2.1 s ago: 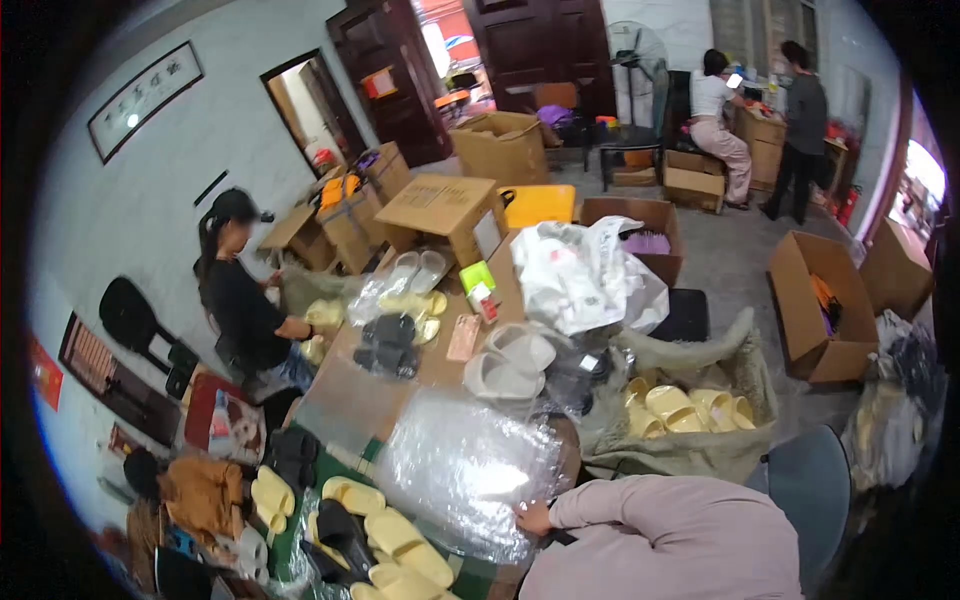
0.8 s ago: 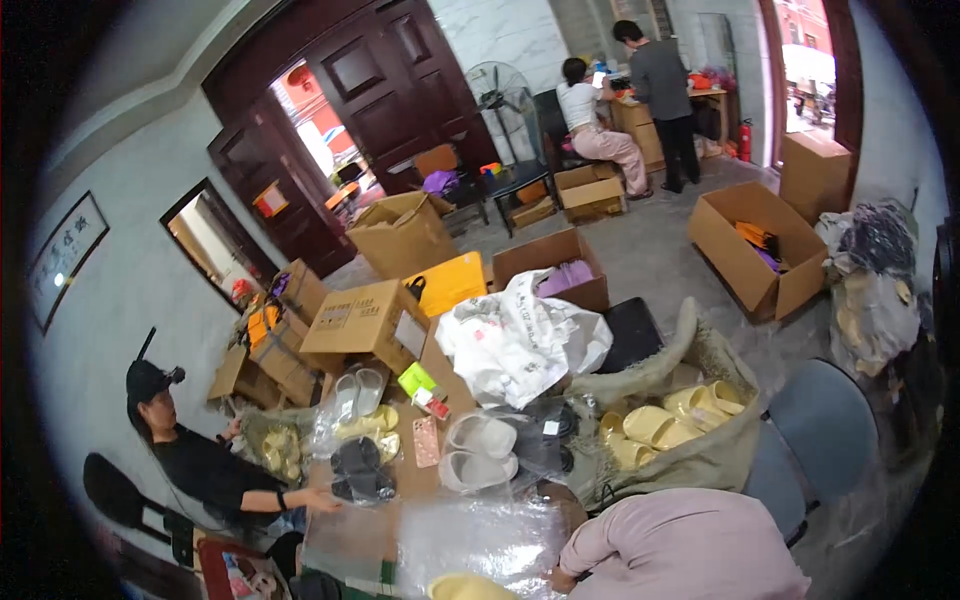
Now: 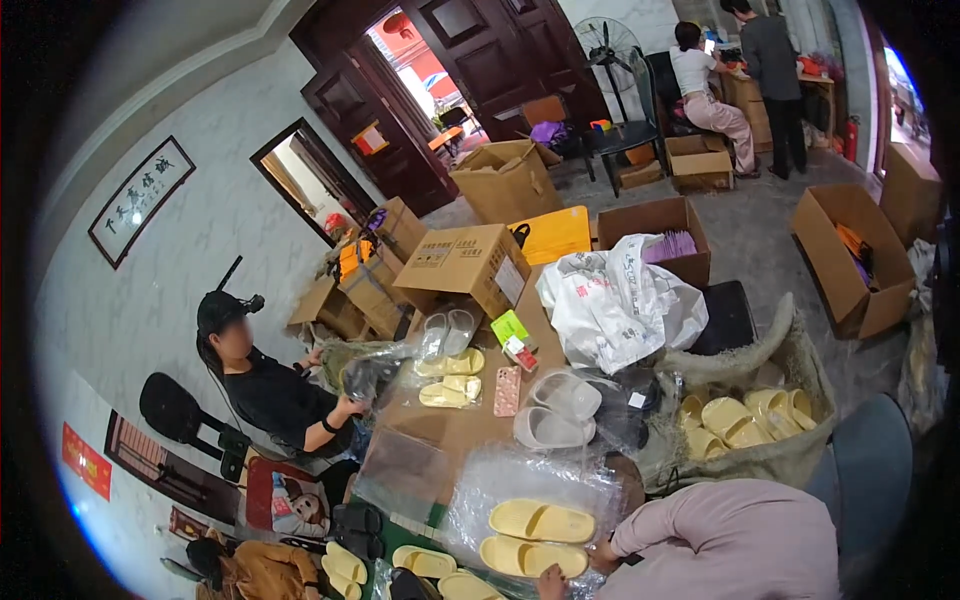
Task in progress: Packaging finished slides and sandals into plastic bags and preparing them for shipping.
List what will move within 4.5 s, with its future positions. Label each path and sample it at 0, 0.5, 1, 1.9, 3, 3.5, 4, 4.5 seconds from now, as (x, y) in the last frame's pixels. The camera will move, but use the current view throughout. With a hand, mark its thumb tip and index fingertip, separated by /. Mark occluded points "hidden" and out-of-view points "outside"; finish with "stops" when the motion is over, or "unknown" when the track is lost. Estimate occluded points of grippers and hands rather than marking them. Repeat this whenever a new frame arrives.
pair of yellow slides: (537, 538) (572, 513) (570, 509) (566, 503) (555, 510) (572, 507) (579, 517) (601, 517)
left hand: (560, 569)/(559, 566) (613, 519)/(616, 512) (630, 484)/(636, 476) (595, 543)/(587, 536) (624, 552)/(608, 546) (623, 538)/(607, 546) (603, 546)/(601, 544) (566, 555)/(561, 552)
right hand: (607, 564)/(588, 566) (577, 545)/(576, 535) (575, 531)/(575, 523) (609, 493)/(611, 482) (560, 504)/(557, 506) (573, 494)/(569, 500) (584, 504)/(580, 509) (611, 490)/(607, 497)

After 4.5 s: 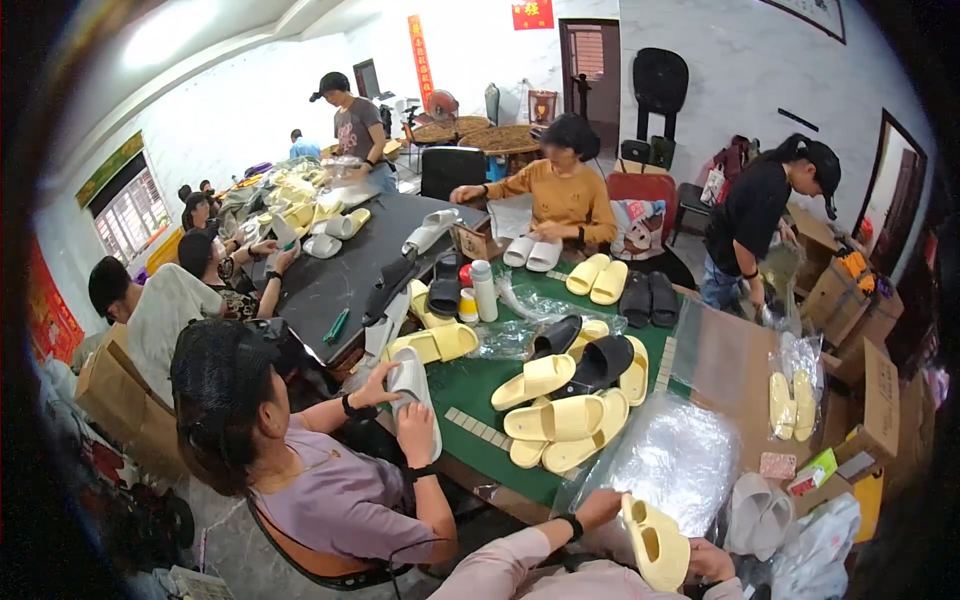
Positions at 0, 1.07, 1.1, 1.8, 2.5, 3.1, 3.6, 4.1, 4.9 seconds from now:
pair of yellow slides: (655, 541) (680, 540) (680, 541) (679, 492) (671, 478) (654, 483) (649, 484) (645, 496) (582, 492)
clear plastic bag: (660, 468) (665, 467) (665, 467) (671, 474) (663, 464) (663, 464) (662, 467) (654, 481) (606, 485)
left hand: (621, 505)/(625, 500) (660, 490)/(661, 486) (661, 492)/(663, 488) (655, 525)/(667, 519) (663, 553)/(665, 550) (635, 450)/(635, 447) (628, 450)/(628, 449) (607, 445)/(606, 441) (639, 481)/(639, 470)
right hand: (683, 553)/(673, 548) (680, 552)/(682, 538) (680, 550)/(683, 536) (670, 509)/(676, 508) (659, 482)/(666, 475) (677, 484)/(693, 454) (706, 485)/(712, 473) (734, 457)/(727, 464) (655, 504)/(649, 482)

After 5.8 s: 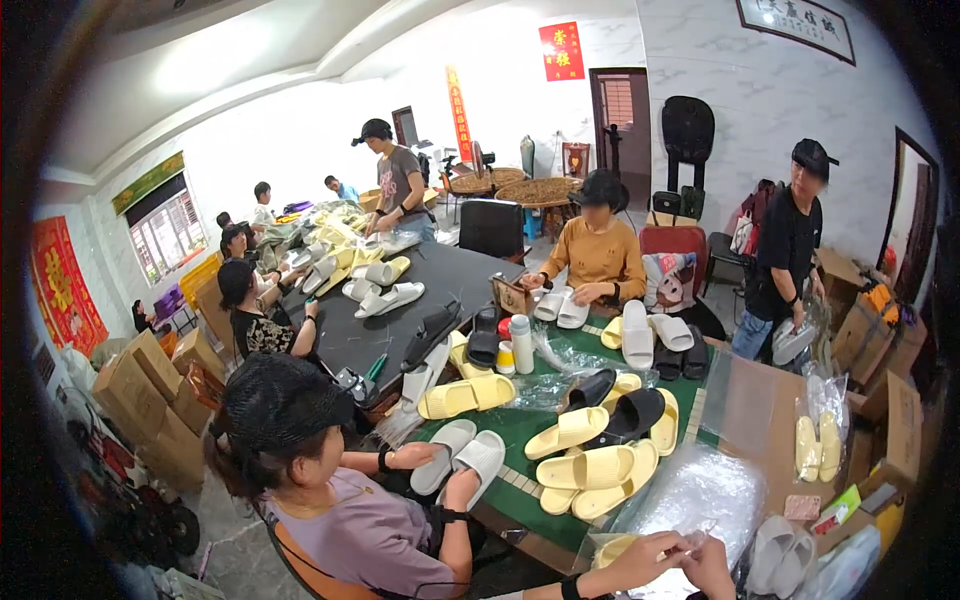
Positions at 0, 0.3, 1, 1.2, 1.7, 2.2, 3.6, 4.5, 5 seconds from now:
pair of yellow slides: (618, 552) (606, 555) (614, 553) (615, 553) (615, 551) (614, 555) (673, 550) outside (792, 511)
clear plastic bag: (630, 547) (620, 549) (623, 547) (624, 547) (624, 546) (623, 549) (673, 551) outside (795, 514)
left hand: (682, 554)/(687, 546) (682, 552)/(689, 543) (682, 560)/(688, 553) (683, 560)/(689, 552) (683, 557)/(688, 551) (682, 561)/(687, 555) (665, 531)/(669, 523) (625, 577)/(623, 571) (623, 576)/(625, 569)
right hand: (676, 555)/(679, 553) (666, 569)/(667, 561) (670, 559)/(669, 555) (671, 559)/(672, 548) (674, 556)/(673, 554) (671, 560)/(671, 556) (709, 544)/(710, 548) (754, 591)/outside (808, 531)/(829, 521)

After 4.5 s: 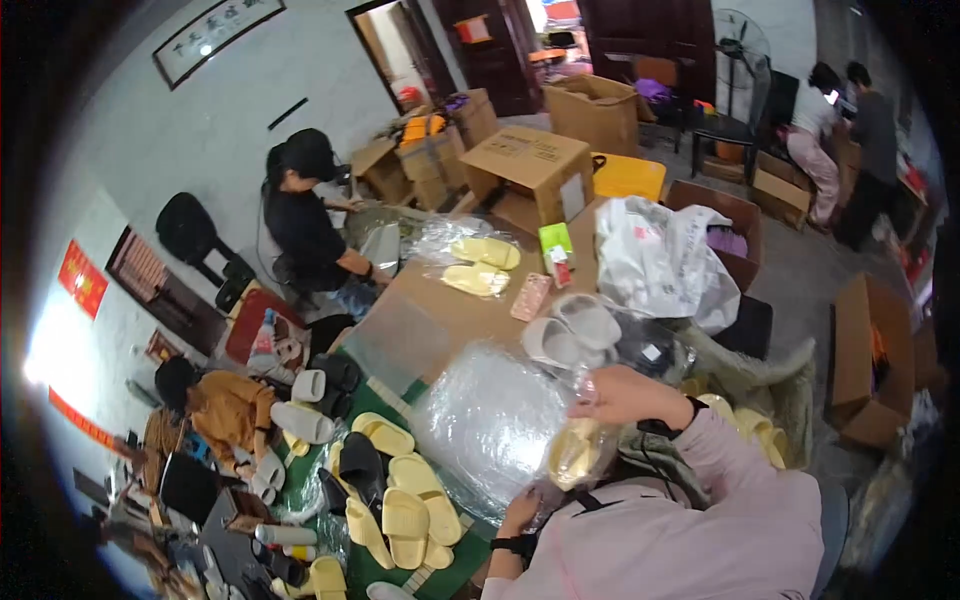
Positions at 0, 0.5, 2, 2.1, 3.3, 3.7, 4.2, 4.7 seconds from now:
pair of yellow slides: (578, 453) (507, 341) hidden hidden (542, 383) stops
clear plastic bag: (581, 442) (513, 337) hidden hidden (537, 381) stops
bagged pair of light gray slides: (571, 333) (571, 333) hidden hidden (556, 333) (580, 337) (575, 355) (572, 358)
bagged pair of black slides: (650, 349) (650, 349) (650, 349) (650, 349) (604, 361) (636, 352) (627, 380) (620, 385)
left hand: (541, 493)/(537, 489) (539, 496)/(533, 490) (558, 421)/(556, 408) (560, 422)/(558, 411) (544, 448)/(540, 435) (566, 440)/(560, 421) (582, 449)/(583, 426) (574, 449)/(581, 429)
right hand: (575, 416)/(593, 407) (538, 330)/(541, 297) (640, 343)/(644, 330) (637, 341)/(645, 324) (593, 372)/(598, 373) (588, 378)/(590, 374) (562, 411)/(565, 395) (552, 415)/(564, 397)

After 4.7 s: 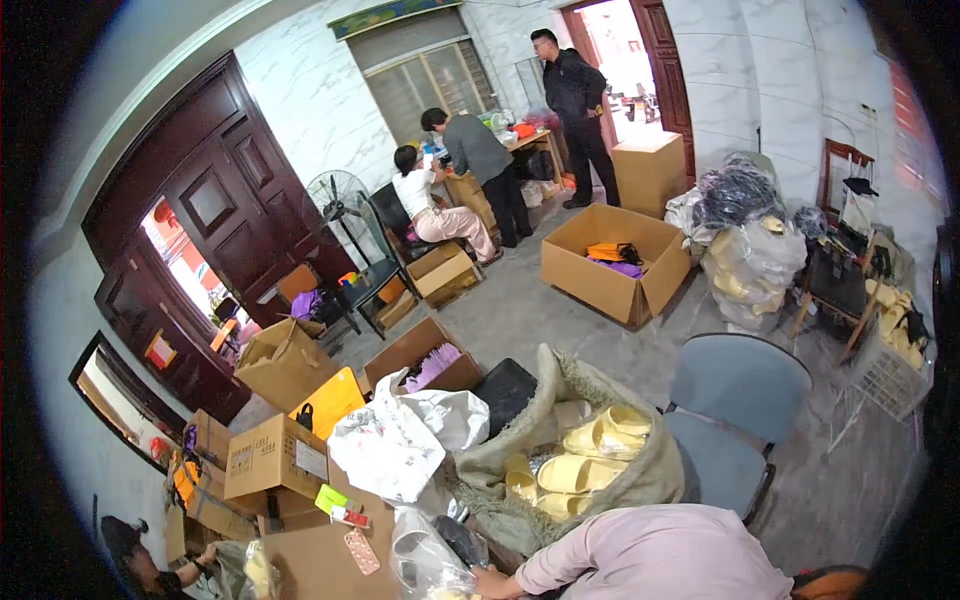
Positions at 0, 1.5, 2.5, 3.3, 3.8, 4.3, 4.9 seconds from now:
pair of yellow slides: (446, 594) outside (459, 505) (526, 483) (552, 519) (557, 543) (548, 511)
clear plastic bag: (447, 591) outside (464, 493) (531, 475) (559, 512) (562, 540) (551, 509)
bagged pair of light gray slides: (427, 555) (407, 555) (312, 444) (351, 448) (461, 464) (505, 503) (523, 480)
bagged pair of black slides: (462, 540) (436, 533) (424, 426) (527, 410) (561, 452) hidden hidden
green woven sack: (578, 453) (578, 453) (581, 506) (553, 494) (532, 503) (519, 499) (497, 477)
left hand: (508, 591)/(494, 578) (504, 599)/(488, 591) (569, 544)/(552, 533) (584, 547)/(584, 540) (544, 566)/(539, 563) (545, 561)/(541, 555) (540, 554)/(538, 548)
right hand: (471, 592)/(462, 575) (439, 569)/(444, 567) (454, 378)/(451, 379) (561, 376)/(557, 374) (582, 434)/(577, 436) (608, 404)/(605, 412) (565, 441)/(572, 438)

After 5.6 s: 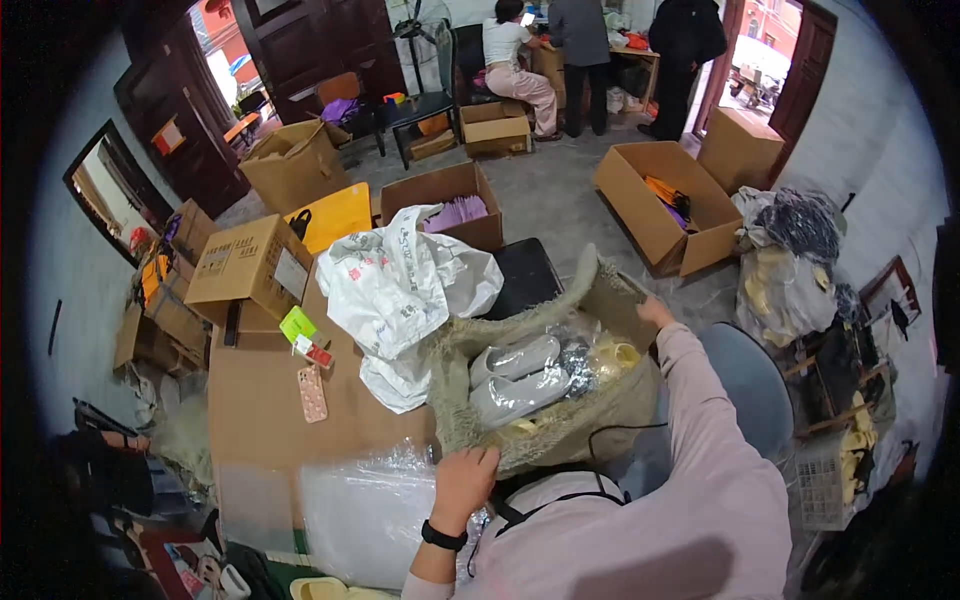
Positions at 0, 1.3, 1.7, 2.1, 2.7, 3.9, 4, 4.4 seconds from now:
green woven sack: (543, 378) (409, 586) stops
left hand: (492, 470)/(493, 459) (480, 548)/(466, 542) (490, 544)/(471, 541) (489, 550)/(468, 545) (476, 550)/(457, 558) outside outside outside
right hand: (635, 304)/(641, 303) (461, 534)/(458, 523) (472, 520)/(462, 520) (485, 511)/(465, 520) (479, 528)/(467, 532) (466, 534)/(460, 533) (471, 535)/(465, 533) (471, 529)/(465, 528)

